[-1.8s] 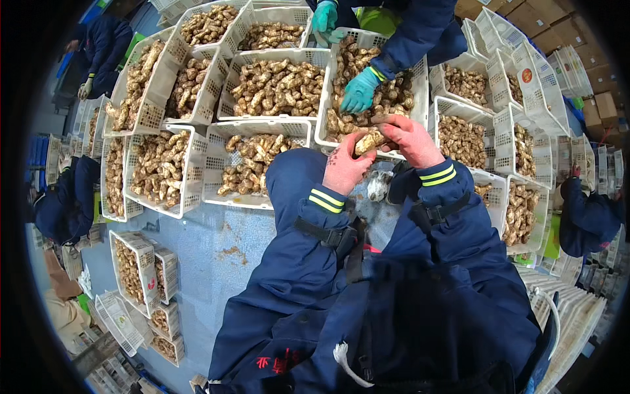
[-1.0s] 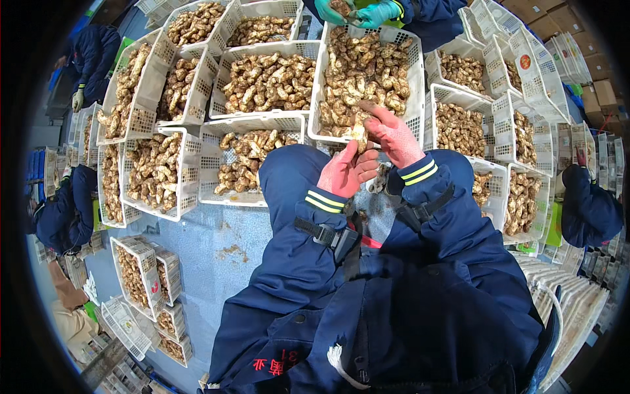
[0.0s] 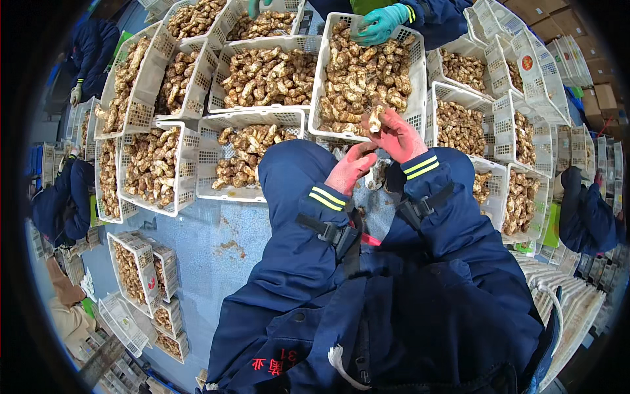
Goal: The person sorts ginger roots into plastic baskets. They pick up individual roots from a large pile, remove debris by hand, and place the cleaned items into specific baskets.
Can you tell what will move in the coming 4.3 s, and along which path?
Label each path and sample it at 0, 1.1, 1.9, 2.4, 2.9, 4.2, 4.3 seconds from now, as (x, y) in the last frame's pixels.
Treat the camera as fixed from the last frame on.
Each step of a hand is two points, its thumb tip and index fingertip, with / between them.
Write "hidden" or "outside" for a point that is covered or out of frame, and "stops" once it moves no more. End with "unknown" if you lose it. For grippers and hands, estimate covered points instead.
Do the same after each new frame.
pale ginger root: (375, 119) (361, 130) (366, 124) (361, 123) (423, 87) hidden hidden
left hand: (370, 154)/(374, 148) (354, 145)/(364, 158) (346, 143)/(358, 145) (341, 143)/(356, 143) (340, 143)/(355, 145) (341, 125)/(358, 121) (338, 124)/(355, 120)
right hand: (386, 116)/(375, 102) (372, 129)/(361, 108) (376, 122)/(365, 105) (370, 124)/(361, 109) (440, 81)/(425, 78) (386, 141)/(384, 121) (390, 140)/(388, 121)

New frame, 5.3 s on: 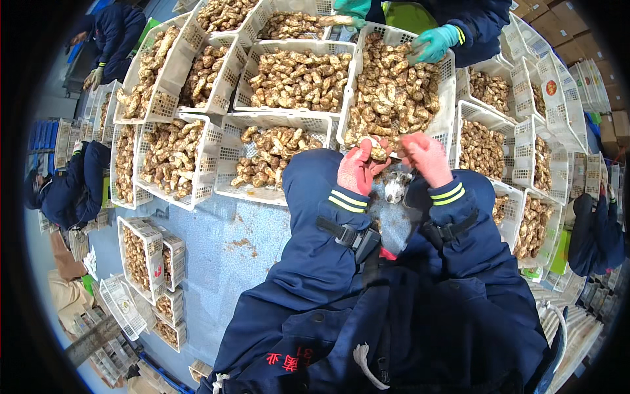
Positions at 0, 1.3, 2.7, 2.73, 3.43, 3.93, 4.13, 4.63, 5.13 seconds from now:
white plastic basket of ginger roots: (297, 79) (297, 79) (304, 77) (296, 83) (300, 84) (324, 88) (318, 88) (295, 70) (292, 67)
left hand: (364, 141)/(376, 139) (190, 196)/(203, 184) (246, 105)/(248, 109) (244, 108)/(247, 111) (240, 108)/(242, 109) (223, 77)/(236, 83) (218, 90)/(237, 90) (225, 86)/(234, 86) (223, 84)/(228, 82)
right hand: (408, 144)/(402, 143) (376, 61)/(362, 55) (369, 46)/(383, 44) (365, 51)/(377, 48) (364, 63)/(371, 62) (376, 55)/(382, 54) (366, 61)/(370, 58) (374, 54)/(374, 50) (372, 44)/(372, 41)

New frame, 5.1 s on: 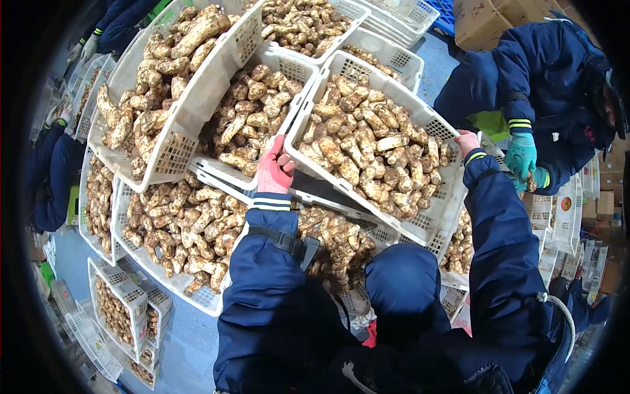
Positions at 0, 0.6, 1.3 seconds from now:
white plastic basket of ginger roots: (374, 146) (381, 149) (381, 157)
left hand: (275, 139)/(282, 136) (276, 153)/(280, 149) (260, 194)/(262, 185)
right hand: (453, 138)/(452, 131) (455, 143)/(454, 139) (493, 156)/(489, 149)

